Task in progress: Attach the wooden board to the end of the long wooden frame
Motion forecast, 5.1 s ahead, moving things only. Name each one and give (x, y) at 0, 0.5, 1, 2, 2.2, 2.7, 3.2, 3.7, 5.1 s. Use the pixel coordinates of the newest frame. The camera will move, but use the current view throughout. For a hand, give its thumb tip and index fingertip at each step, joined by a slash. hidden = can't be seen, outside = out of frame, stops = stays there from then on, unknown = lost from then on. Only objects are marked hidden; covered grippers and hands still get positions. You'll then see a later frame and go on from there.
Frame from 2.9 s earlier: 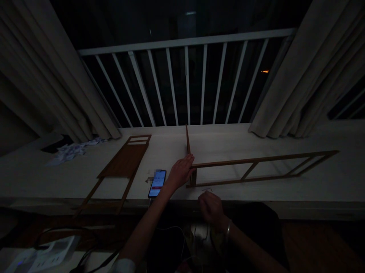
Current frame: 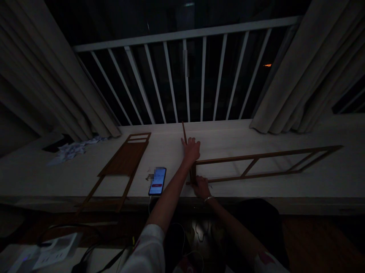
left hand: (196, 150)/(199, 146) (196, 150)/(196, 149) (196, 150)/(196, 149) (196, 153)/(196, 152) stops
right hand: (192, 184)/(194, 179) (193, 186)/(194, 182) (193, 186)/(195, 182) (194, 190)/(195, 184) (195, 191)/(195, 185) (195, 192)/(196, 186) (195, 193)/(195, 186) (197, 193)/(196, 186) (205, 191)/(205, 184)

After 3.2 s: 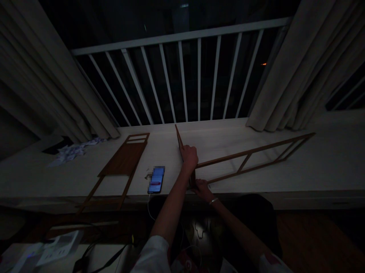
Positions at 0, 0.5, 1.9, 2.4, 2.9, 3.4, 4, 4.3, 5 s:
small metal hex key: hidden hidden hidden hidden (207, 188) (207, 188) (202, 211) (200, 205) (196, 198)
right hand: (193, 190)/(193, 183) (195, 190)/(194, 184) (202, 188)/(202, 181) (211, 196)/(208, 187) (214, 197)/(208, 190) (213, 194)/(209, 190) (202, 202)/(201, 205) (197, 212)/(199, 211) (199, 204)/(198, 201)

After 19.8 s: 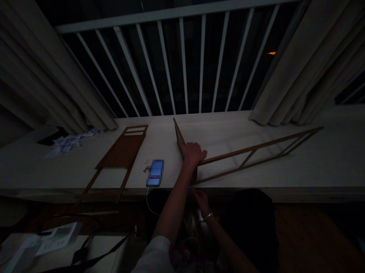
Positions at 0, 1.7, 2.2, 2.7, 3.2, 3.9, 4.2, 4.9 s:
left hand: (206, 150)/(197, 148) (211, 156)/(199, 154) stops

